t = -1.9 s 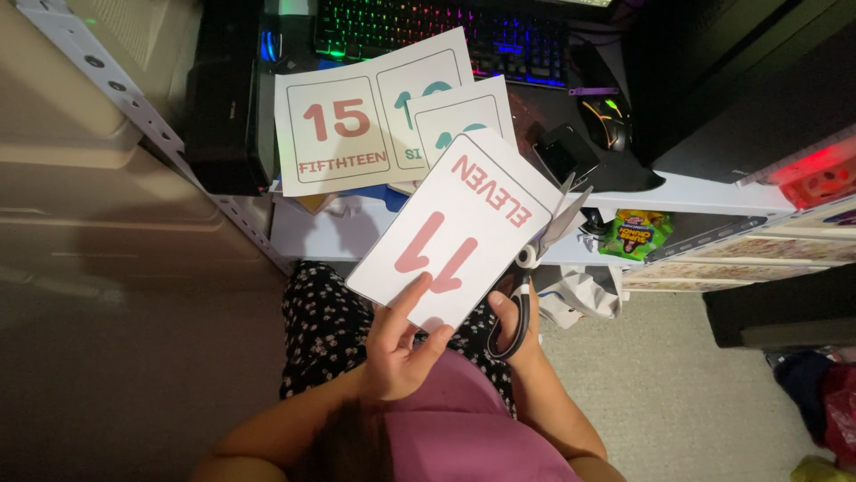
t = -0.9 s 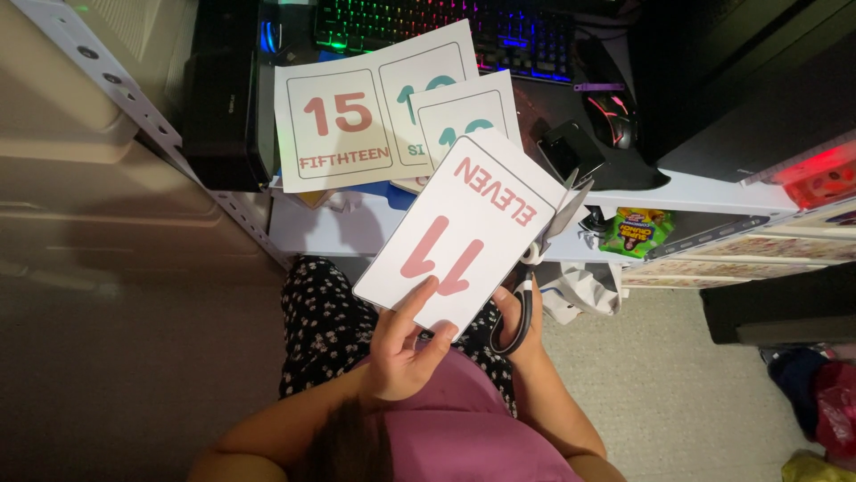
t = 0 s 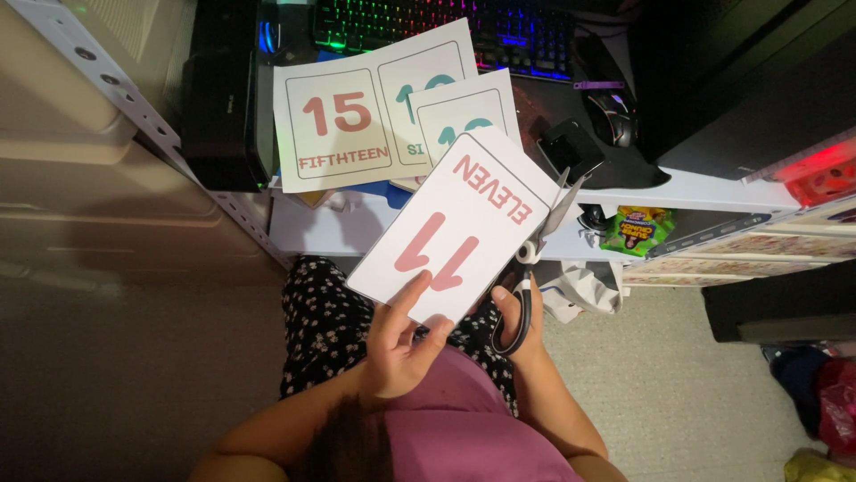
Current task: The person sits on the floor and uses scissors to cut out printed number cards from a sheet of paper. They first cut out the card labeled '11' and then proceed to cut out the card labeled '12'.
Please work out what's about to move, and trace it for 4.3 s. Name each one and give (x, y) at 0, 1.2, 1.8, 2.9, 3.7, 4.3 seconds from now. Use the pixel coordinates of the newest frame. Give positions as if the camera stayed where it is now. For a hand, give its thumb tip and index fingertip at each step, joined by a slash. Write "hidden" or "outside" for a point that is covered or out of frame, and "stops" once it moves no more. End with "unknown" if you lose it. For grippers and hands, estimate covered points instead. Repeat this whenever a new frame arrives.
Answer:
white card with pink 11: (455, 230) (439, 216) (432, 201) (423, 184) stops
black-handled scissors: (528, 253) (520, 261) (514, 266) (504, 274) stops
left hand: (446, 323)/(424, 280) (415, 294)/(397, 265) (407, 268)/(389, 230) (390, 238)/(378, 196) (384, 237)/(373, 195) (383, 241)/(372, 199)
right hand: (496, 286)/(486, 268) (493, 300)/(484, 268) (489, 307)/(482, 276) (482, 317)/(476, 287) stops

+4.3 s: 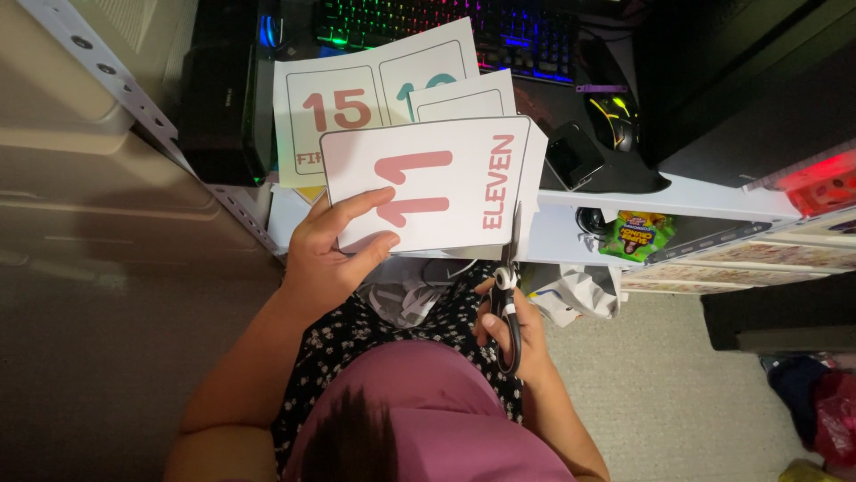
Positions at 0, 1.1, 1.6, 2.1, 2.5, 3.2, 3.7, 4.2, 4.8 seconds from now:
white card with pink 11: (429, 185) (448, 206) (451, 214) (453, 223) (456, 237) (458, 244) (458, 244) (454, 217) (442, 229)
black-handled scissors: (504, 276) (514, 275) (516, 279) (515, 291) (522, 304) (528, 312) (529, 312) (522, 275) (524, 278)
left hand: (391, 238)/(381, 196) (400, 248)/(396, 212) (405, 256)/(402, 219) (409, 264)/(408, 227) (415, 273)/(416, 237) (419, 278)/(419, 243) (419, 279)/(420, 242) (414, 269)/(392, 214) (454, 297)/(447, 257)
right hand: (484, 316)/(478, 292) (489, 314)/(483, 288) (490, 314)/(485, 286) (492, 310)/(484, 287) (496, 311)/(491, 299) (500, 308)/(497, 302) (501, 306)/(499, 304) (488, 302)/(488, 298) (485, 310)/(492, 273)

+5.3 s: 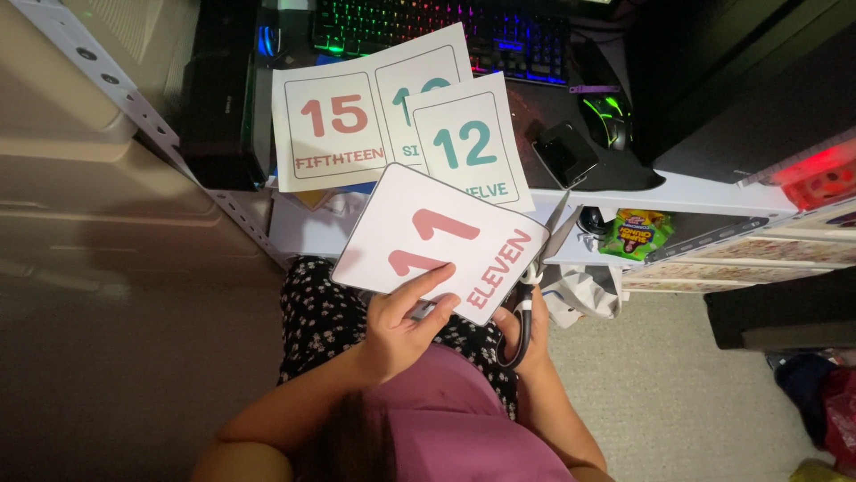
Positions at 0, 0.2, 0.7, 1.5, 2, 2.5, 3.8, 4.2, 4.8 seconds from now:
white card with pink 11: (440, 244) (440, 244) (446, 254) (447, 234) (461, 208) (442, 195) (417, 53) (431, 54) (431, 54)
white card with teal 12: (468, 142) (468, 142) (468, 142) (468, 142) (468, 142) (468, 142) (516, 119) (576, 153) (490, 140)
black-handled scissors: (532, 273) (531, 272) (533, 273) (527, 275) (522, 275) (509, 271) (590, 181) (679, 232) (598, 208)
left hand: (454, 303)/(450, 272) (451, 301)/(449, 272) (450, 300)/(450, 271) (442, 292)/(442, 263) (426, 276)/(427, 241) (409, 253)/(412, 221) (389, 118)/(361, 53) (498, 233)/(496, 197) (454, 210)/(421, 160)
right hand: (488, 307)/(502, 263) (489, 306)/(503, 262) (490, 307)/(504, 263) (494, 311)/(498, 283) (493, 313)/(493, 281) (483, 301)/(487, 276) (542, 187)/(581, 178) (607, 239)/(649, 220) (535, 224)/(576, 202)

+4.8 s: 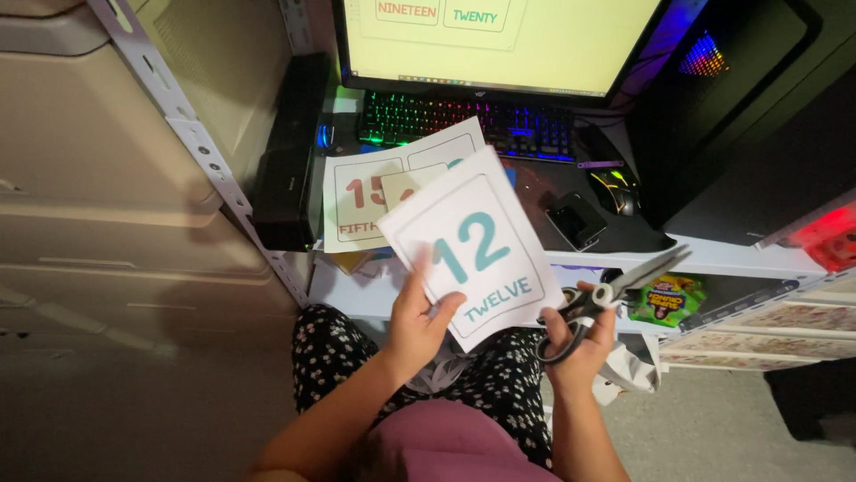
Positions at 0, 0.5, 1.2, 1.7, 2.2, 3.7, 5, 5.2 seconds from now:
white card with teal 12: (472, 249) (398, 218) (384, 254) (383, 257) (380, 259) (387, 249) (400, 250) (402, 250)
black-handled scissors: (603, 295) (501, 339) (499, 333) (496, 340) (500, 349) (496, 356) stops
left hand: (462, 297)/(430, 254) (420, 291)/(393, 260) (419, 324)/(393, 294) (416, 328)/(384, 294) (406, 332)/(380, 290) (405, 326)/(388, 279) stops
right hand: (543, 309)/(582, 288) (481, 385)/(482, 328) (489, 389)/(476, 344) (488, 395)/(474, 349) (493, 413)/(476, 360) (493, 420)/(474, 371) stops

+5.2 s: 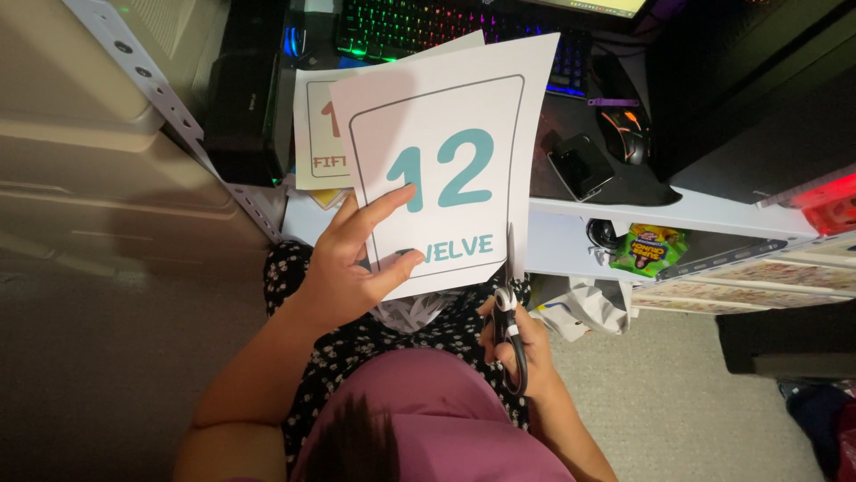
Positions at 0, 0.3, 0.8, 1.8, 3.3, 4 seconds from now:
white card with teal 12: (439, 170) (439, 172) (453, 192) (464, 205) (459, 221) (468, 239)
black-handled scissors: (506, 297) (504, 298) (509, 300) (515, 303) (509, 322) (516, 341)
left hand: (412, 258)/(406, 205) (412, 261)/(406, 207) (421, 269)/(415, 211) (429, 279)/(426, 220) (429, 282)/(419, 221) (436, 300)/(426, 230)
right hand: (502, 358)/(481, 314) (500, 355)/(483, 315) (502, 361)/(482, 313) (488, 340)/(487, 300) stops

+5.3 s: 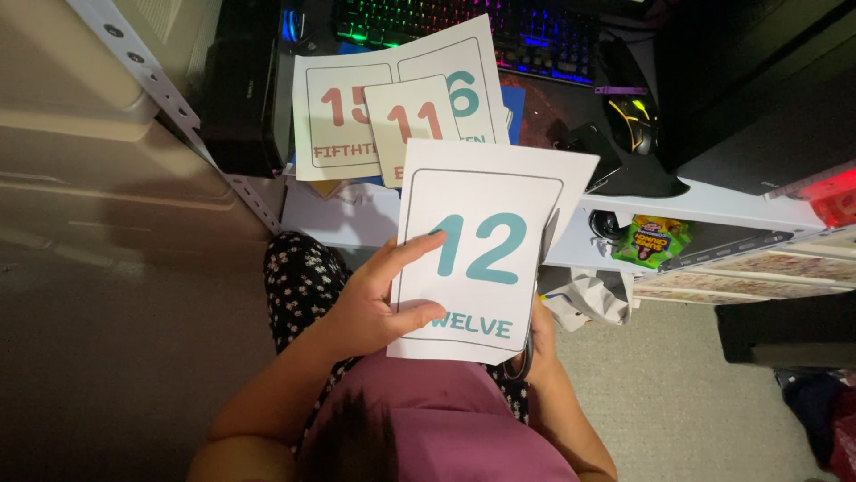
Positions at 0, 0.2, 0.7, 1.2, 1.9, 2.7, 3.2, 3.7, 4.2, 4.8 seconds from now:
white card with teal 12: (479, 249) (480, 251) (479, 251) (490, 266) (486, 266) (481, 233) (453, 201) (462, 218) (464, 222) (465, 225)
black-handled scissors: (524, 348) (525, 349) (522, 352) (534, 343) (542, 300) (528, 291) (511, 279) (542, 274) stops
left hand: (443, 309)/(437, 238) (447, 311)/(443, 244) (447, 312)/(444, 245) (452, 323)/(454, 257) (445, 326)/(454, 259) (437, 286)/(415, 237) (405, 270)/(391, 225) (419, 292)/(395, 248) (422, 299)/(398, 256) (422, 304)/(398, 260)
right hand: (508, 342)/(500, 283) (512, 339)/(497, 283) (506, 333)/(496, 296) (512, 317)/(509, 289) (520, 310)/(513, 276) (487, 309)/(491, 297) (485, 321)/(480, 282) (510, 320)/(505, 270) (511, 321)/(508, 272) (513, 317)/(517, 260)

